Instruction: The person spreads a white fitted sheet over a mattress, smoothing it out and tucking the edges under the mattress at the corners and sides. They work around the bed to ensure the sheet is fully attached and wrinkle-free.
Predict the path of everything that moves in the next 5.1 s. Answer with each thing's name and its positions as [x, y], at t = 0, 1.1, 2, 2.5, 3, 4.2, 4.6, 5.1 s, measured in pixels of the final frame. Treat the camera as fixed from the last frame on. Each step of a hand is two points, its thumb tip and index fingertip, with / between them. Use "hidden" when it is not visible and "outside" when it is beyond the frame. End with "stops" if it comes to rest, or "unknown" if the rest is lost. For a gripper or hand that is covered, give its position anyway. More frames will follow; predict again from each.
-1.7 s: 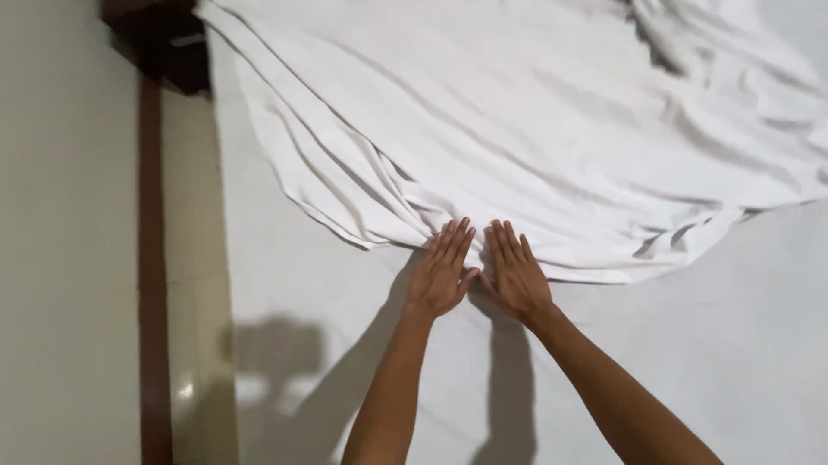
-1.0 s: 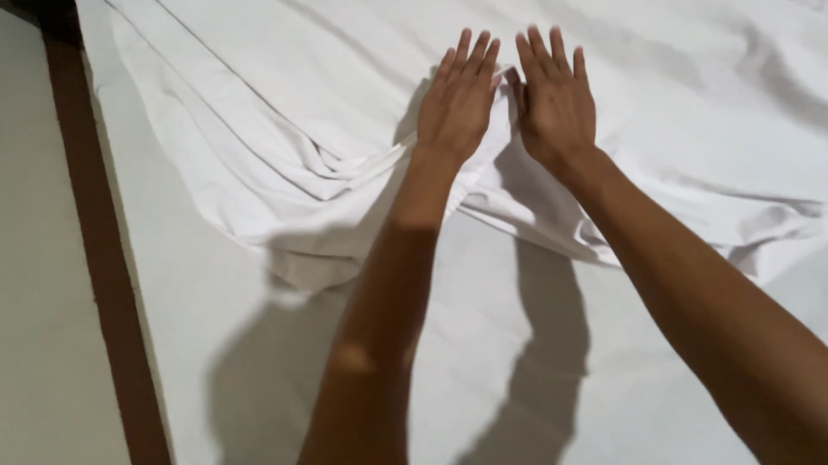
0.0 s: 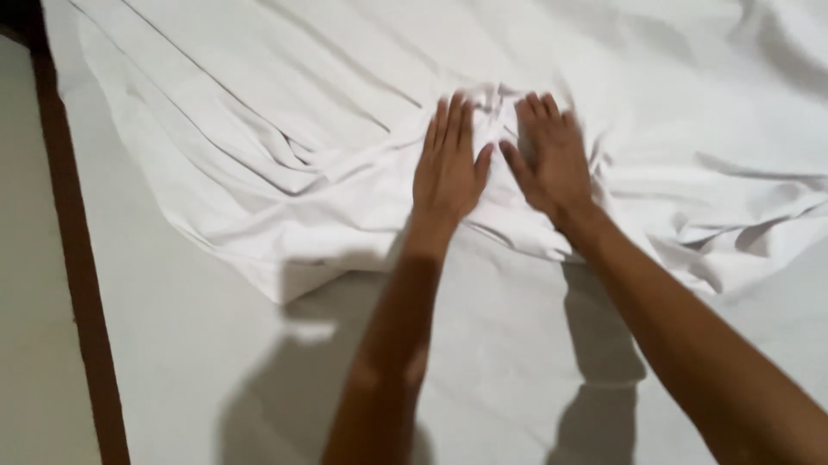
white bed sheet: [543, 78] [483, 165] [376, 120] [399, 118] [317, 241] [153, 50] [328, 42] [199, 205]
left hand: [490, 144]/[466, 101] [338, 384]/[337, 352] [244, 320]/[247, 282] [200, 290]/[204, 254] [200, 373]/[171, 337] [212, 252]/[169, 181] [177, 191]/[123, 147] [124, 330]/[98, 292]
right hand: [516, 128]/[533, 90] [398, 407]/[398, 371] [336, 339]/[346, 295] [314, 349]/[337, 304] [218, 406]/[244, 362] [309, 253]/[345, 195] [200, 243]/[212, 185] [172, 358]/[165, 307]

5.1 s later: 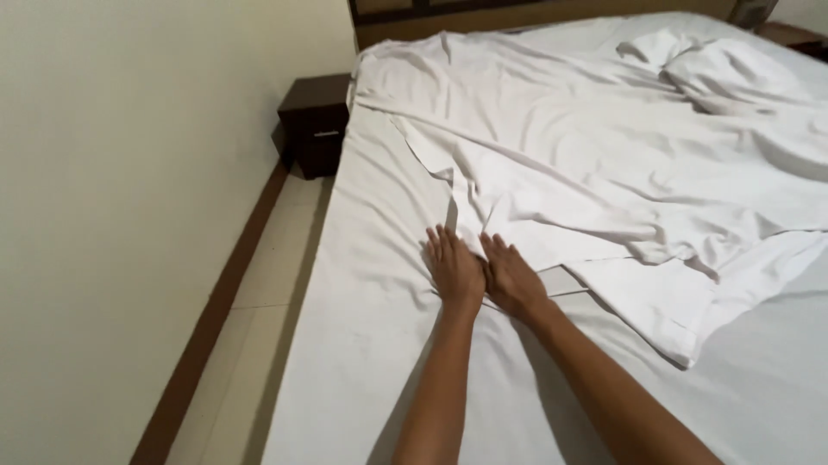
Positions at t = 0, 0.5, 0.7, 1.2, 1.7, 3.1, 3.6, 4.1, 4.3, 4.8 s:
white bed sheet: [595, 136] [610, 151] [627, 158] [644, 158] [626, 171] [630, 166] [623, 174] [614, 192] [621, 196] [607, 203]
left hand: [465, 240]/[446, 225] [424, 311]/[400, 285] [392, 317]/[374, 296] [385, 310]/[351, 297] [488, 331]/[471, 305] [457, 378]/[455, 351] [423, 332]/[413, 311] [374, 350]/[368, 338] [377, 353]/[374, 347] [498, 362]/[479, 322]
right hand: [480, 264]/[483, 234] [430, 319]/[433, 292] [411, 343]/[412, 310] [424, 335]/[428, 301] [504, 342]/[510, 309] [481, 392]/[479, 367] [459, 362]/[460, 338] [452, 351]/[449, 325] [456, 358]/[453, 332] [507, 359]/[520, 319]

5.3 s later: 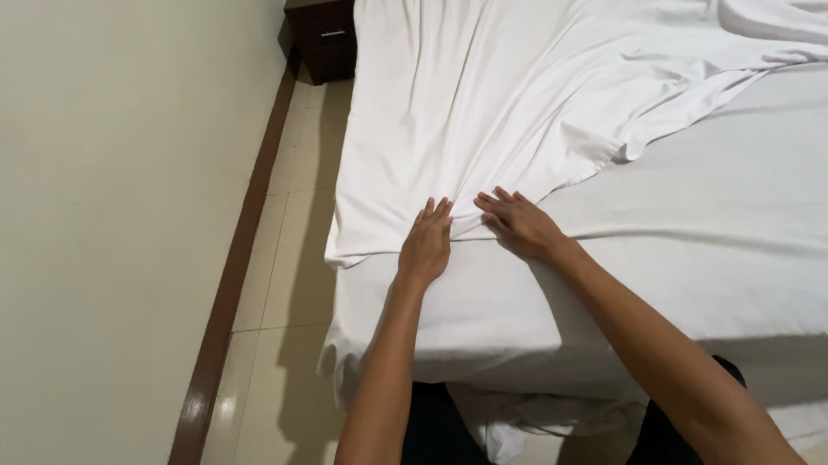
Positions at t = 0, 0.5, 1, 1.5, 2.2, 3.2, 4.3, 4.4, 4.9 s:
white bed sheet: [563, 58] [549, 41] [530, 41] [493, 36] [552, 9] outside outside outside outside
left hand: [450, 221]/[450, 205] [450, 231]/[449, 216] [472, 212]/[459, 188] [480, 218]/[467, 185] [511, 217]/[486, 185] [454, 146]/[464, 118] [421, 152]/[417, 125] [409, 151]/[401, 126] [389, 169]/[389, 156]
right hand: [480, 225]/[477, 201] [494, 241]/[485, 225] [497, 228]/[495, 200] [501, 221]/[500, 184] [518, 202]/[508, 174] [512, 134]/[507, 110] [466, 152]/[470, 127] [452, 156]/[455, 131] [433, 169]/[431, 156]

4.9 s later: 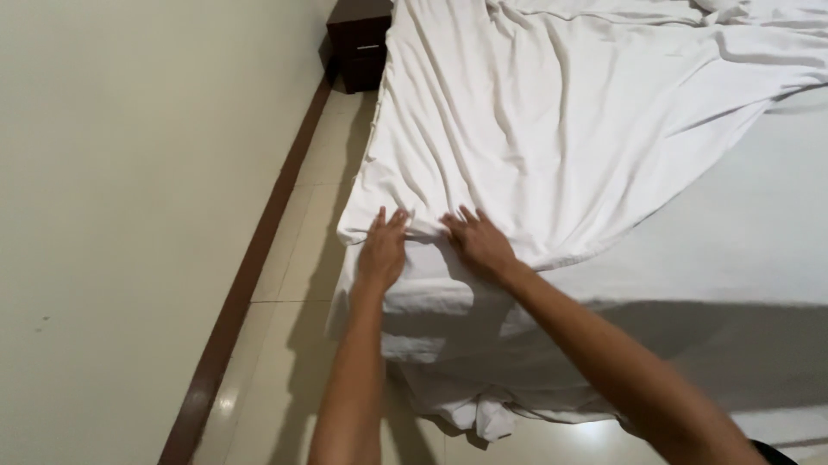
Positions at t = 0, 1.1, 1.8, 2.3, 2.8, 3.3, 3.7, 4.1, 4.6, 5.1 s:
white bed sheet: [582, 78] [545, 89] [572, 108] [636, 95] [623, 85] [589, 66] [649, 80] [658, 45] [605, 48] [609, 52]
left hand: [404, 228]/[406, 214] [402, 243]/[392, 222] [368, 260]/[370, 246] [362, 273]/[371, 252] [405, 232]/[400, 203] [503, 236]/[499, 214] [520, 228]/[526, 209] [525, 250]/[538, 232] [452, 207]/[447, 183] [435, 240]/[432, 221]
right hand: [447, 232]/[446, 218] [416, 243]/[409, 211] [415, 260]/[399, 246] [432, 271]/[417, 259] [463, 250]/[458, 222] [528, 227]/[527, 202] [554, 231]/[547, 212] [565, 260]/[557, 234] [496, 243]/[495, 216] [473, 263]/[461, 235]

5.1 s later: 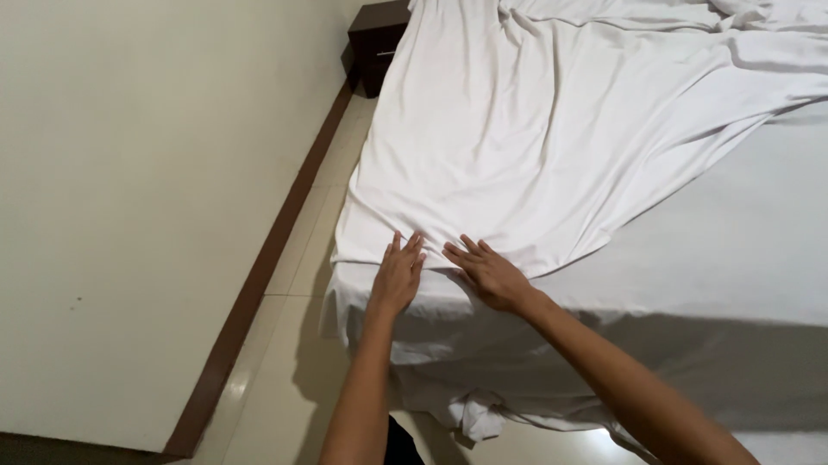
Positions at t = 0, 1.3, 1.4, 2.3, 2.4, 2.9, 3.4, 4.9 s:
white bed sheet: [576, 78] [553, 221] [553, 221] [553, 221] [553, 221] [553, 221] [553, 221] [500, 172]
left hand: [422, 256]/[421, 238] [539, 262]/[526, 236] [554, 262]/[539, 234] [610, 256]/[596, 226] [635, 265]/[619, 234] [754, 242]/[726, 216] outside/[785, 221] [743, 188]/[721, 171]
right hand: [457, 275]/[445, 249] [585, 254]/[587, 225] [599, 251]/[601, 226] [701, 271]/[708, 243] [725, 278]/[731, 250] outside outside [750, 185]/[734, 169]

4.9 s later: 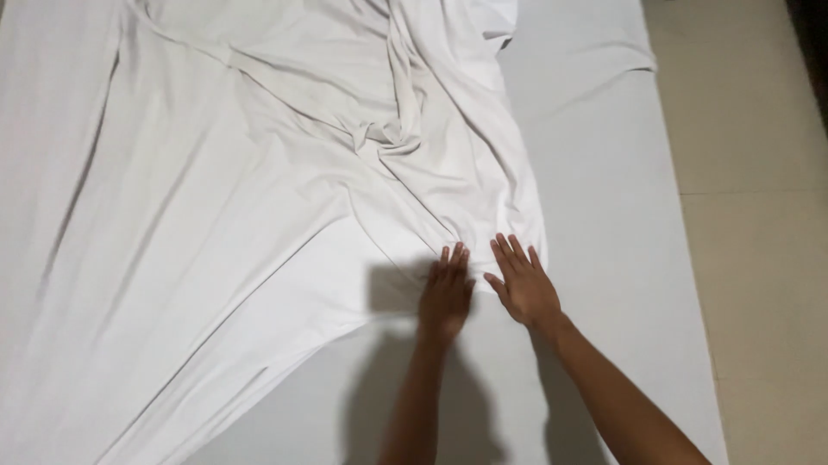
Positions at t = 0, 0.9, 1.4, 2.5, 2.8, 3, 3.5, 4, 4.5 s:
white bed sheet: [246, 155] [273, 149] [272, 144] [228, 132] [199, 144] [198, 155] [243, 142] [265, 152] [287, 138]
left hand: [474, 283]/[466, 251] [406, 159]/[402, 134] [414, 164]/[408, 141] [463, 204]/[462, 179] [468, 216]/[466, 191] [471, 226]/[466, 202] [470, 244]/[468, 223] [495, 254]/[492, 231] [486, 265]/[489, 245]
right hand: [487, 279]/[493, 245] [429, 145]/[434, 121] [461, 155]/[464, 130] [475, 192]/[473, 171] [478, 206]/[473, 184] [480, 218]/[472, 194] [483, 235]/[478, 215] [510, 246]/[505, 224] [502, 266]/[501, 246]

